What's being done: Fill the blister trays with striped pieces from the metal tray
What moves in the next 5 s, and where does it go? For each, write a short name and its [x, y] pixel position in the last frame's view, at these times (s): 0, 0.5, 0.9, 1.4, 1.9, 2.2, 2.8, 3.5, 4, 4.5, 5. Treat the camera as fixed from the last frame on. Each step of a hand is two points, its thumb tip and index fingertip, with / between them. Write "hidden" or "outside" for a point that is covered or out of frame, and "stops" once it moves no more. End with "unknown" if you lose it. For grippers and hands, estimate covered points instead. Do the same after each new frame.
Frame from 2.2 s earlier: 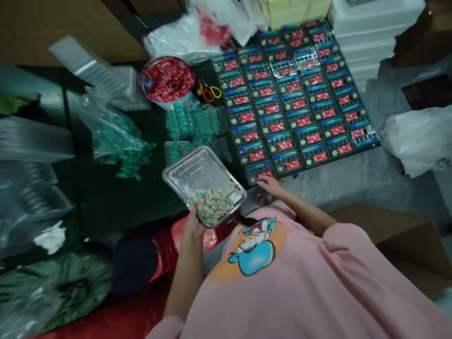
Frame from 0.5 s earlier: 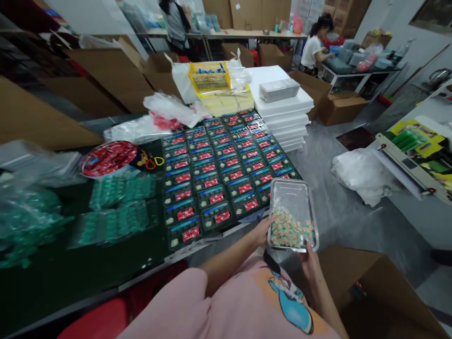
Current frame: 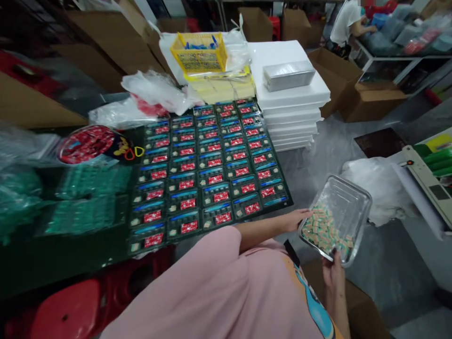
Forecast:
metal tray of striped pieces: [336, 220] [377, 177] [365, 132] [368, 93] [376, 70] [358, 59] [326, 35] [299, 25] [281, 15] [263, 20] [245, 18]
left hand: [314, 214]/[317, 215] [364, 194]/[362, 195] [366, 150]/[363, 153] [368, 101]/[364, 106] [376, 73]/[372, 78] [357, 65]/[355, 67] [329, 43]/[326, 45] [304, 30]/[301, 32] [288, 20]/[284, 23] [270, 21]/[269, 24] [253, 19]/[252, 22]
right hand: [338, 251]/[335, 247] [387, 199]/[377, 197] [377, 145]/[370, 146] [376, 106]/[370, 109] [381, 81]/[375, 85] [367, 66]/[362, 71] [346, 48]/[344, 52] [310, 17]/[305, 18] [282, 20]/[280, 21] [262, 21]/[259, 21] [246, 20]/[246, 22]

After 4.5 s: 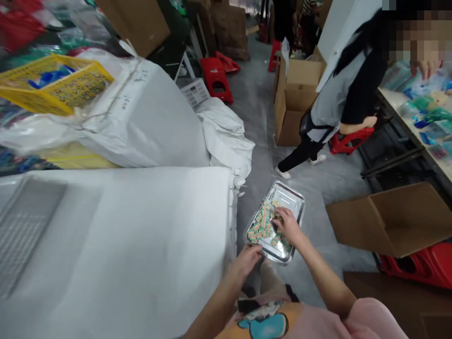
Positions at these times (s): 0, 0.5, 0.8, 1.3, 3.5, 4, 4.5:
metal tray of striped pieces: [275, 222] [283, 181] [290, 149] [287, 110] [270, 16] [287, 19] [288, 45]
clear plastic liner bag: [285, 51] [285, 51] [285, 51] [285, 51] [290, 52] [287, 56] [285, 60]
left hand: [264, 245]/[262, 241] [276, 199]/[275, 196] [281, 163]/[280, 161] [278, 115]/[277, 116] [258, 16]/[260, 17] [270, 18]/[271, 18] [275, 36]/[278, 40]
right hand: [275, 221]/[272, 212] [282, 184]/[276, 184] [283, 156]/[281, 146] [288, 112]/[284, 110] [297, 42]/[293, 46] unknown

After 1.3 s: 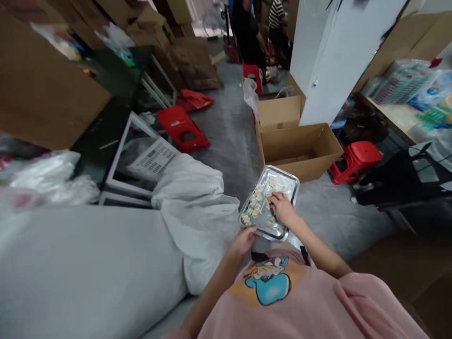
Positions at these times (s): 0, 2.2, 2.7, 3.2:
metal tray of striped pieces: [269, 202] [226, 53] [248, 53] [256, 82]
clear plastic liner bag: [253, 95] [259, 87] [258, 94] [256, 101]
left hand: [256, 221]/[256, 219] [211, 58]/[214, 58] [227, 57]/[228, 57] [239, 75]/[243, 78]
right hand: [271, 205]/[265, 201] [267, 73]/[263, 79] unknown

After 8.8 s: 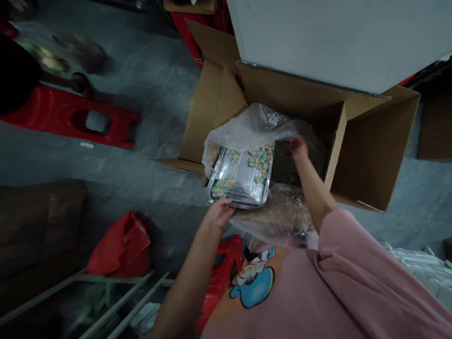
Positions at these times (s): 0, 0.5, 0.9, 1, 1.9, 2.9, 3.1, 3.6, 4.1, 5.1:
metal tray of striped pieces: [242, 172] [260, 163] [268, 153] stops
clear plastic liner bag: [263, 169] [284, 157] [290, 157] [292, 157] [293, 156] [283, 147] [283, 147] [284, 149] stops
left hand: [231, 202]/[230, 187] [255, 182]/[252, 176] [255, 174]/[254, 176] [255, 173]/[254, 176] [256, 132]/[255, 125] [253, 104]/[256, 100] [256, 105]/[257, 102] [258, 102]/[257, 103] [258, 98]/[254, 100] [256, 102]/[252, 103]
right hand: [301, 137]/[298, 137] [366, 99]/[367, 90] [356, 104]/[365, 98] [359, 103]/[361, 96] [292, 142]/[294, 139] [293, 168]/[297, 160] [289, 167]/[293, 157] [287, 162]/[292, 152] [287, 162]/[292, 151] [298, 167]/[301, 163]

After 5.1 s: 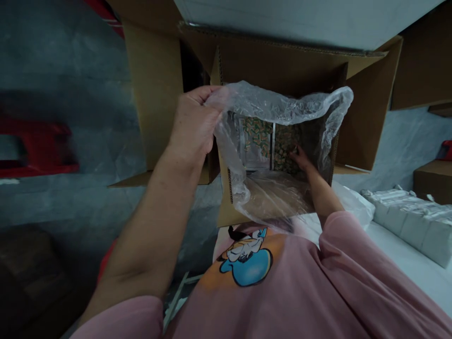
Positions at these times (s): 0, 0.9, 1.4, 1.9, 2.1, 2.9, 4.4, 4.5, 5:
clear plastic liner bag: [280, 151] [277, 142] [277, 146] stops
left hand: [232, 93]/[228, 96] [227, 81]/[228, 79] [230, 87]/[230, 84] [229, 90]/[232, 86] [229, 88]/[231, 86] [227, 85]/[229, 84] [226, 89]/[226, 86] stops
right hand: [289, 151]/[291, 145] [289, 126]/[288, 121] [284, 158]/[283, 152] [283, 171]/[283, 156] [283, 171]/[282, 154] [278, 136]/[278, 129] [281, 167]/[277, 160] [286, 161]/[284, 154] [284, 135]/[287, 131]

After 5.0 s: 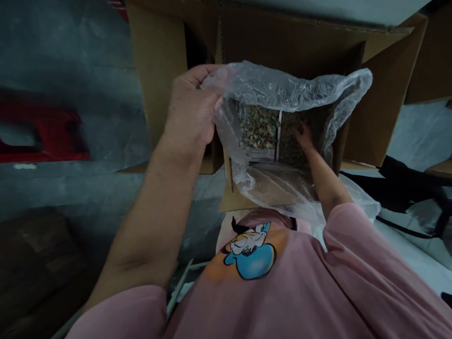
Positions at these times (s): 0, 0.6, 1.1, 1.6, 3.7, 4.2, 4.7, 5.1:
left hand: [229, 73]/[231, 72] [232, 75]/[233, 74] [232, 75]/[235, 75] [233, 75]/[236, 73] [232, 70]/[229, 51] [220, 63]/[220, 43] [226, 68]/[226, 49] [230, 76]/[229, 55]
right hand: [289, 129]/[293, 124] [288, 152]/[297, 140] [291, 162]/[293, 151] [278, 145]/[279, 141] [271, 131]/[274, 125] [291, 147]/[286, 140] [284, 164]/[282, 158] [282, 167]/[281, 156]

